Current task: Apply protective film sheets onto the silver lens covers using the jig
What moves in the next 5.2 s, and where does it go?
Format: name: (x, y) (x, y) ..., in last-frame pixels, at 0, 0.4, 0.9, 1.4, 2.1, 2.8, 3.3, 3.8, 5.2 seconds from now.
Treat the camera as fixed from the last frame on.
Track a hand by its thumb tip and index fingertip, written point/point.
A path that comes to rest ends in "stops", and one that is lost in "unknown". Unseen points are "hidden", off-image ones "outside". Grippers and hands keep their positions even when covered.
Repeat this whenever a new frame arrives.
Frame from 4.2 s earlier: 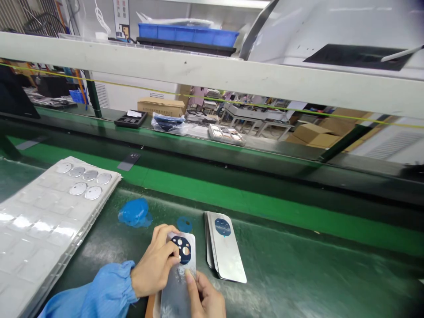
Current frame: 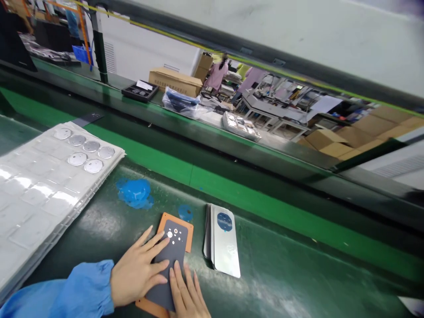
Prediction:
phone back panel, silver and grey: (167, 264) (193, 189) (177, 160) stops
phone back panel, silver and grey: (225, 241) (225, 241) (225, 241) (225, 241) (225, 241) (237, 239) (239, 257) (212, 277) (223, 285)
round silver lens cover: (78, 159) (78, 159) (74, 168) (119, 195) (173, 236) stops
round blue protective film: (225, 222) (225, 222) (225, 222) (225, 222) (225, 222) (227, 216) (217, 214) (190, 228) (196, 239)
left hand: (165, 281)/(170, 263) (91, 228)/(103, 222) (78, 165)/(66, 168) (115, 194)/(112, 187) (168, 241)/(176, 225) (176, 238)/(179, 229) (178, 214)/(161, 229) (205, 251)/(199, 225) (191, 252)/(198, 251)
right hand: (174, 297)/(168, 274) (203, 214)/(195, 195) unknown

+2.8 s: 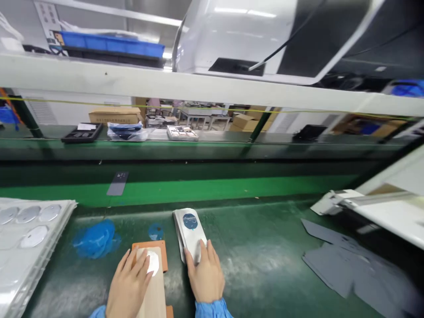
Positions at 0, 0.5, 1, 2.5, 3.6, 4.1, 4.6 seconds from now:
phone back panel, silver and grey: (195, 238) (184, 258) (162, 292) (175, 293) hidden (141, 295) (120, 307)
round blue protective film: (190, 221) (174, 225) (154, 252) (162, 260) (98, 243) hidden hidden
left hand: (150, 270)/(152, 258) (135, 246)/(125, 271) (165, 268)/(159, 244) (158, 277)/(164, 272) (97, 250)/(99, 254) (137, 246)/(141, 258) (130, 258)/(139, 249)
right hand: (188, 249)/(200, 240) (177, 266)/(189, 252) (162, 288)/(171, 263) (171, 281)/(164, 300) unknown

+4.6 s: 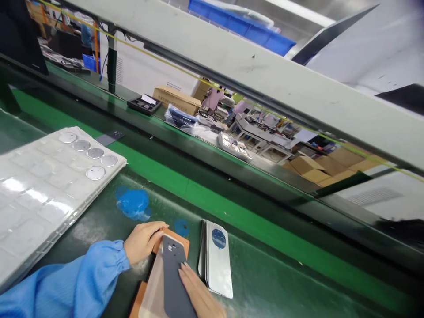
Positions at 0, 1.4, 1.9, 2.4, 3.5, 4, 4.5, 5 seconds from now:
phone back panel, silver and grey: (177, 279) hidden (184, 178) stops
phone back panel, silver and grey: (219, 259) (219, 259) (219, 259) (219, 259) (219, 256) (218, 256) (185, 266) (192, 278)
round silver lens cover: (95, 173) (95, 173) (91, 179) (127, 201) (172, 251) (171, 252) hidden hidden
round blue protective film: (219, 238) (219, 238) (219, 238) (219, 238) (219, 236) (217, 231) (183, 235) (196, 251)
left hand: (161, 230)/(169, 227) (107, 266)/(124, 251) (94, 181)/(90, 174) (128, 198)/(126, 198) (168, 255)/(177, 249) (176, 247)/(182, 227) (194, 252)/(184, 219) (191, 270)/(204, 261)

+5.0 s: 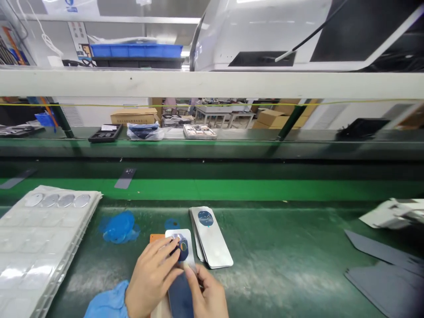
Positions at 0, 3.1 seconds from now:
phone back panel, silver and grey: (181, 274) (138, 282)
round blue protective film: (179, 247) (106, 247)
left hand: (176, 266)/(182, 253) (148, 245)/(156, 243)
right hand: (186, 267)/(181, 273) (189, 283)/(172, 272)

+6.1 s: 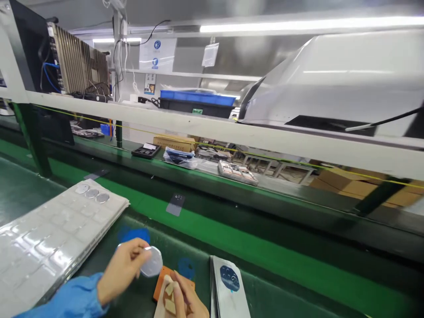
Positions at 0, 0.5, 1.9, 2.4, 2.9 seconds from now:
phone back panel, silver and grey: (231, 293) (231, 293) (230, 297) (209, 304) (180, 315)
round silver lens cover: (151, 261) (175, 273) (174, 288) hidden hidden
round blue protective film: (229, 278) (229, 278) (227, 271) (212, 278) (193, 287)
left hand: (151, 243)/(148, 247) (174, 260)/(173, 270) (176, 298)/(178, 281) unknown

